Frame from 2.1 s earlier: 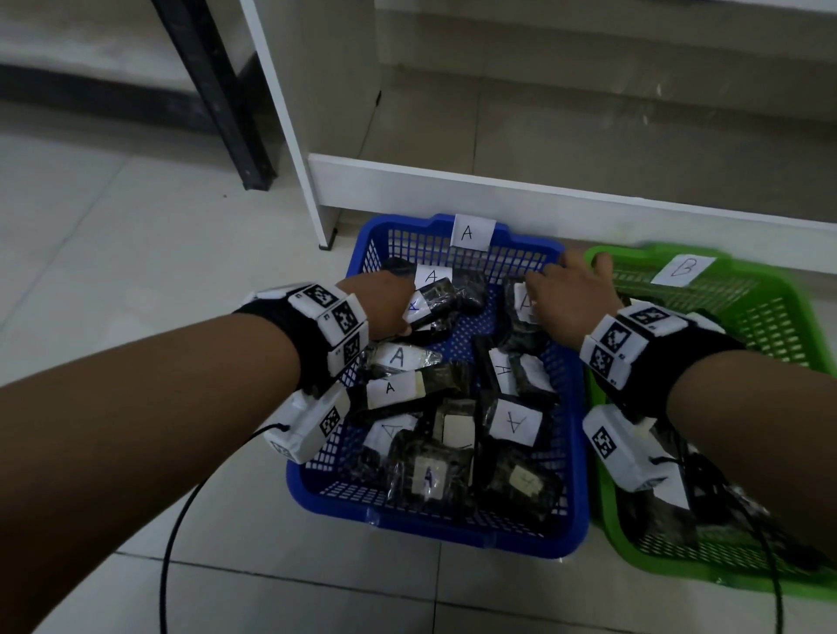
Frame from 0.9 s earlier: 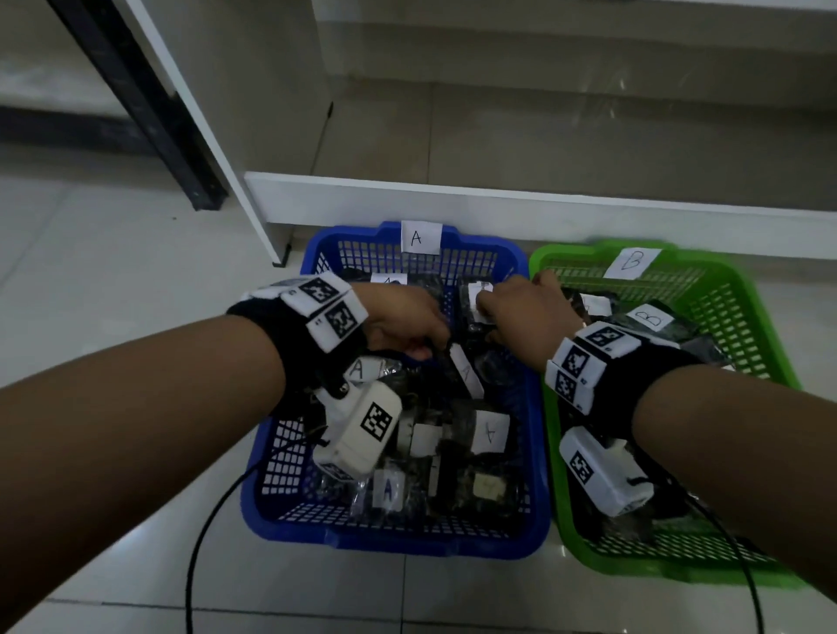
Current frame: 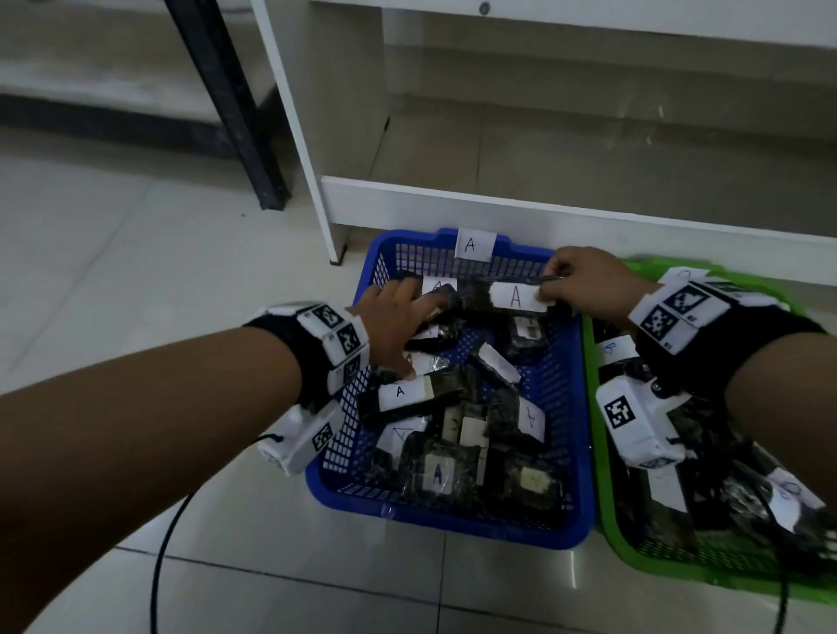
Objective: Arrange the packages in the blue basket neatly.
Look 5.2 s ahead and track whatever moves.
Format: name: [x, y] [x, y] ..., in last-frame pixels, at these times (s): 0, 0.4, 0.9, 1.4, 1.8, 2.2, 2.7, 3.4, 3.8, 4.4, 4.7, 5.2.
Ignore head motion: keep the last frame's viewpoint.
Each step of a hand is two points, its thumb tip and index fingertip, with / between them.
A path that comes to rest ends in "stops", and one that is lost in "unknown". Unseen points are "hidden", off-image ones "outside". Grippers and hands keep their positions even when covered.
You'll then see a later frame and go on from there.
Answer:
small narrow packet with blue A label: [432, 332] [437, 322] [438, 328] [433, 323] [423, 335] [425, 336] [436, 340] [462, 346] [483, 354] [483, 359] stops
long dark package with wide white A label: [513, 297] [540, 311] [540, 312] [541, 311] [532, 318] [486, 321] [497, 321] [527, 302] [541, 290] [531, 318] [527, 322] [520, 324]
long black package with white and yellow A label: [416, 391] [416, 391] [416, 391] [416, 391] [416, 391] [416, 391] [416, 391] [416, 391] [416, 391] [416, 391] [413, 386] [427, 327]
left hand: [415, 373]/[436, 299] [401, 377]/[454, 298] [401, 365]/[446, 285] [418, 346]/[426, 294] [404, 312]/[443, 306] [421, 328]/[424, 282] [435, 305]/[441, 271] [464, 333]/[447, 290] [480, 348]/[468, 336] [474, 365]/[456, 359] [383, 406]/[405, 362] [394, 347]/[409, 300]
right hand: [534, 293]/[543, 286] [556, 307]/[557, 297] [556, 309]/[556, 296] [551, 308]/[547, 294] [537, 314]/[536, 283] [483, 386]/[457, 358] [519, 381]/[506, 385] [528, 359]/[497, 346] [549, 346]/[517, 332] [556, 335]/[533, 329] [553, 312]/[541, 296] [532, 294]/[517, 278]

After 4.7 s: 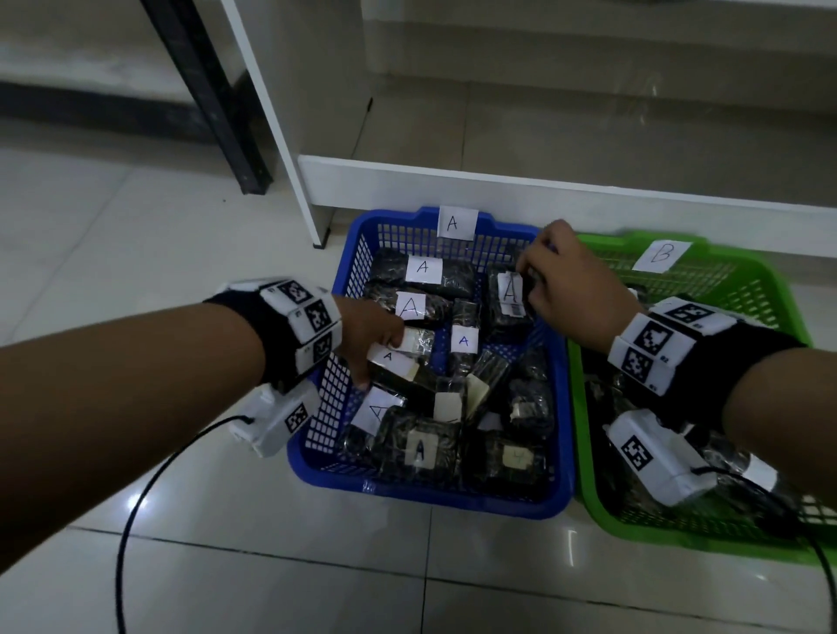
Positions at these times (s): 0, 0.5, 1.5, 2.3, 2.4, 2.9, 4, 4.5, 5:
long dark package with wide white A label: [507, 295] [498, 297] [472, 315] stops
shiny wrapped package with white A label: [413, 341] [413, 341] hidden [394, 340] [412, 342] [421, 343] [484, 331] [479, 300] [414, 309]
long black package with white and yellow A label: [399, 366] [408, 306] [395, 344] hidden hidden hidden [400, 390] stops
dark package with large square A label: [374, 416] [374, 416] [395, 400] [390, 396] [389, 381] [398, 373] [413, 354] [401, 346] [409, 351]
left hand: [368, 386]/[391, 343] [378, 327]/[392, 279] [396, 408]/[386, 393] [387, 375]/[400, 366] [385, 366]/[397, 356] [395, 356]/[407, 340] [411, 354]/[404, 323] [389, 377]/[400, 323] [410, 377]/[397, 340]
right hand: [536, 287]/[524, 271] [514, 269]/[499, 254] [437, 361]/[418, 328] [439, 360]/[408, 359] [443, 362]/[423, 358] [446, 348]/[448, 343] [501, 305]/[488, 295] [508, 271]/[498, 280] [447, 318]/[442, 293]

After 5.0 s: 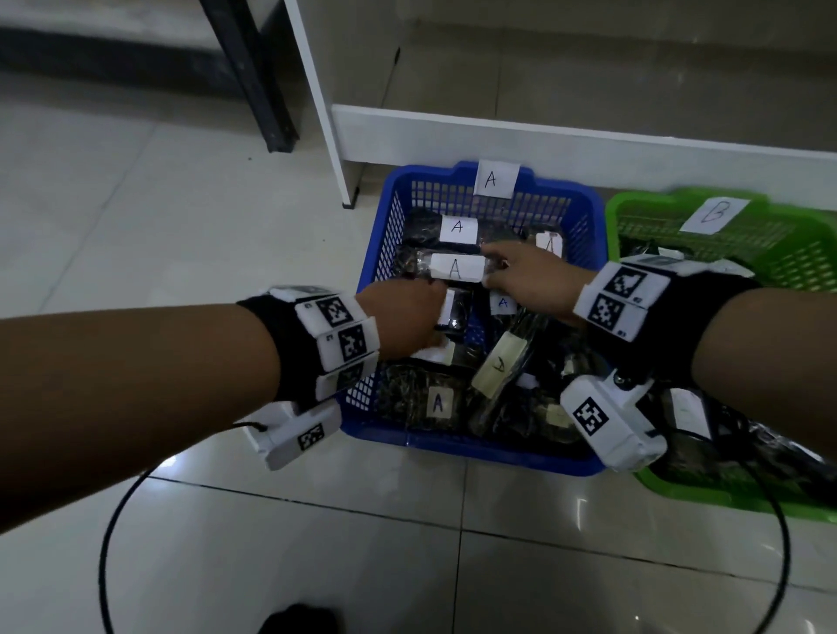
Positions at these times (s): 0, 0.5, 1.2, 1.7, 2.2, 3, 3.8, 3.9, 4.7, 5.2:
long dark package with wide white A label: [522, 268] [522, 268] [522, 268] [522, 268] [522, 268] [522, 268] [522, 268] [522, 268] [523, 282] [565, 278]
square package with blue A label: [439, 401] [437, 405] [453, 367] [455, 240] [438, 245] [458, 219] [554, 253] [555, 243] stops
long package with yellow A label: [502, 365] [494, 373] [503, 372] [489, 354] [503, 175] hidden [459, 213] stops
small package with red A label: hidden hidden [398, 359] [448, 272] [467, 272] [449, 272] [454, 187] [459, 208] [586, 269] [599, 238]
left hand: [446, 337]/[432, 301] [426, 397]/[429, 368] [419, 368]/[435, 354] [432, 267]/[443, 243] [417, 267]/[419, 249] [439, 251]/[447, 242] [441, 184]/[452, 187] [445, 201]/[451, 203] [495, 321]/[551, 297] [540, 304]/[570, 248]
right hand: [485, 277]/[479, 253] [503, 339]/[510, 314] [526, 342]/[506, 331] [500, 311]/[482, 295] [495, 131]/[475, 115] [475, 168]/[464, 187] [566, 245]/[557, 227] [570, 236]/[559, 215] [577, 258]/[579, 227] [601, 229]/[607, 197]

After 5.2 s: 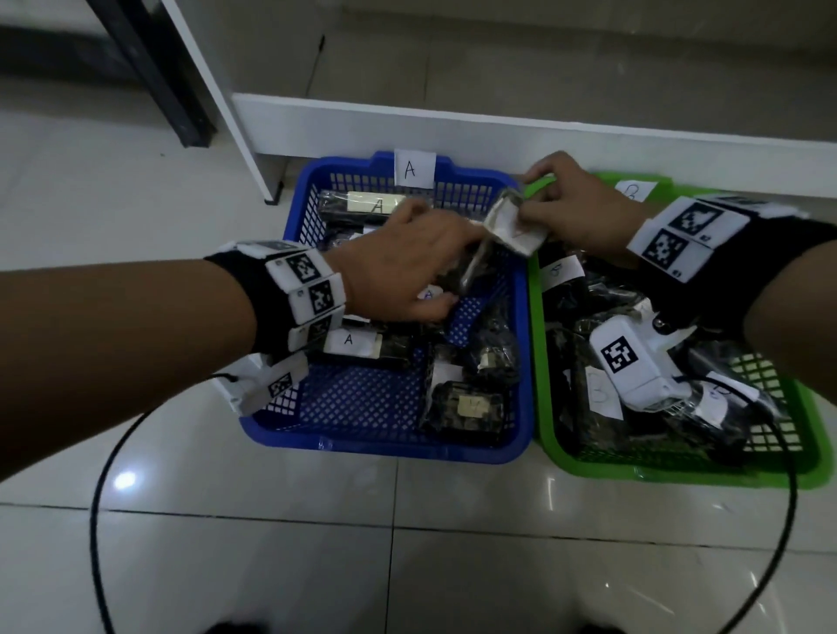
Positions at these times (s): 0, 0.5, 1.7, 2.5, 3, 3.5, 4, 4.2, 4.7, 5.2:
small narrow packet with blue A label: [420, 311] [420, 311] [419, 291] [421, 294] [411, 295] stops
long dark package with wide white A label: [468, 267] [271, 221] [313, 246] stops
small package with red A label: [513, 225] [460, 300] [495, 199] [462, 293] [458, 295] [464, 291] [465, 295] [450, 299] stops
small black package with white A label: [494, 353] [494, 353] [494, 353] [494, 353] [494, 353] [488, 353] [421, 330] [368, 373] [344, 391] [325, 407]
small package with faint A label: [494, 322] [494, 322] [494, 322] [494, 322] [494, 322] [494, 322] [494, 322] [494, 322] [492, 335] [472, 311]
left hand: [454, 294]/[481, 236] [345, 290]/[375, 227] [411, 332]/[433, 295] [407, 322]/[410, 303] [457, 359]/[470, 331] [486, 393]/[488, 344] [423, 349]/[428, 320] [377, 349]/[358, 345] [330, 385]/[333, 362] [314, 394]/[329, 385]
right hand: [512, 216]/[518, 184] [460, 282]/[450, 274] [490, 196]/[489, 174] [460, 287]/[481, 263] [479, 273]/[482, 270] [489, 283]/[482, 269] [481, 287]/[472, 288] [470, 306]/[452, 303] [493, 354]/[474, 331] [465, 296]/[463, 295]

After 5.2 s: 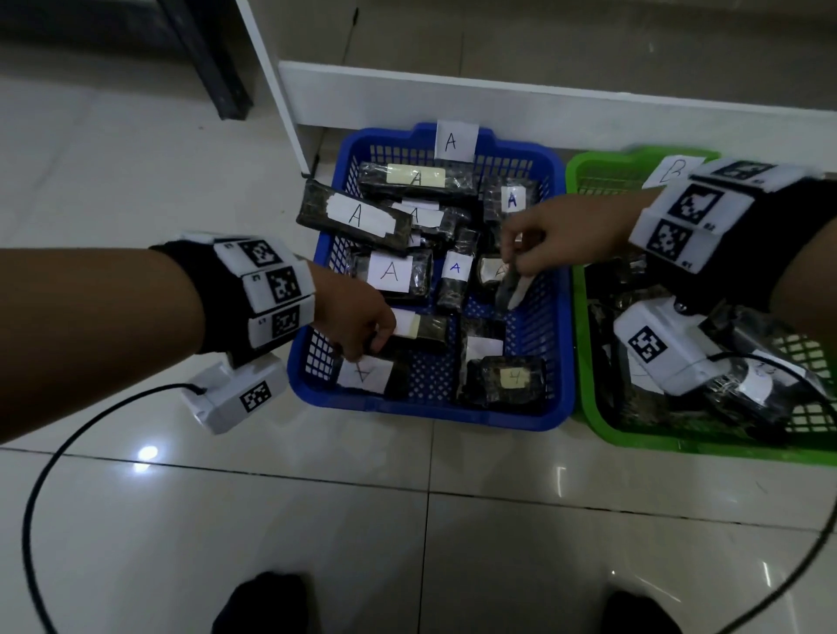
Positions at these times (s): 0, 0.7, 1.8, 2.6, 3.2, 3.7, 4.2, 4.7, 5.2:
dark package with small yellow label: [513, 379] [513, 379] [513, 379] [516, 379] [539, 255] [505, 292] [498, 298] [490, 301] [490, 301]
small black package with white A label: [368, 374] [383, 332] [376, 371] stops
small package with faint A label: [514, 284] [468, 301] [441, 337] [430, 381] [430, 381] [430, 381] [430, 381] [430, 381] [473, 360]
rectangular black package with big white A label: [483, 349] [483, 349] [483, 349] [483, 349] [487, 364] [464, 369] [462, 340] [511, 351] [532, 287]
left hand: [356, 361]/[370, 354] [394, 310]/[396, 296] [373, 328]/[373, 337] [441, 354]/[447, 338] [492, 345]/[517, 304] [436, 359]/[451, 333] [431, 338]/[437, 316] [455, 332]/[449, 312] [453, 348]/[452, 331]
right hand: [510, 268]/[506, 267] [483, 273]/[483, 284] [463, 323]/[456, 325] [518, 384]/[504, 358] [551, 257]/[552, 236] [506, 307]/[525, 273] [505, 311]/[521, 256] [487, 348]/[464, 309] [534, 275]/[519, 255]

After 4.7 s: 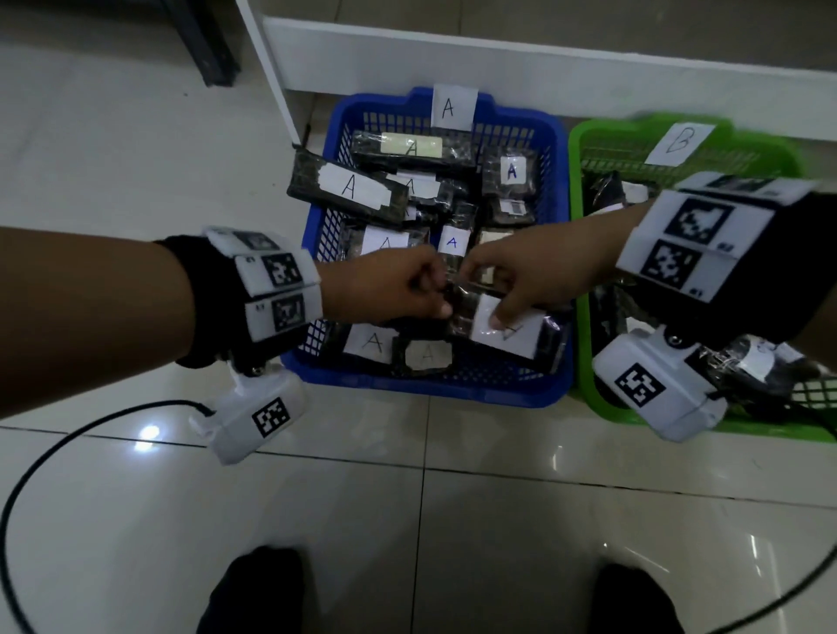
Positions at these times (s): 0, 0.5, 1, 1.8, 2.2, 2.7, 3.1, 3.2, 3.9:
small black package with white A label: [369, 344] [369, 344] [369, 344] [371, 337] [453, 310] [495, 324] stops
small package with faint A label: [428, 356] [469, 336] [488, 348] [490, 358] stops
rectangular black package with big white A label: [507, 327] [531, 261] [534, 255] [479, 334] [529, 304] [537, 270] [543, 285] [535, 288] [515, 281]
left hand: [451, 308]/[445, 288] [449, 324]/[448, 307] [453, 339]/[472, 321] [355, 354]/[383, 317] [439, 332]/[447, 293] [481, 347]/[484, 293] [478, 367]/[454, 349] [483, 370]/[464, 348] [469, 383]/[452, 359]
right hand: [483, 324]/[460, 284] [533, 248]/[518, 228] [535, 237]/[510, 206] [491, 341]/[457, 302] [532, 296]/[531, 260] [541, 254]/[517, 216] [543, 279]/[545, 240] [535, 281]/[535, 241] [524, 289]/[520, 241]

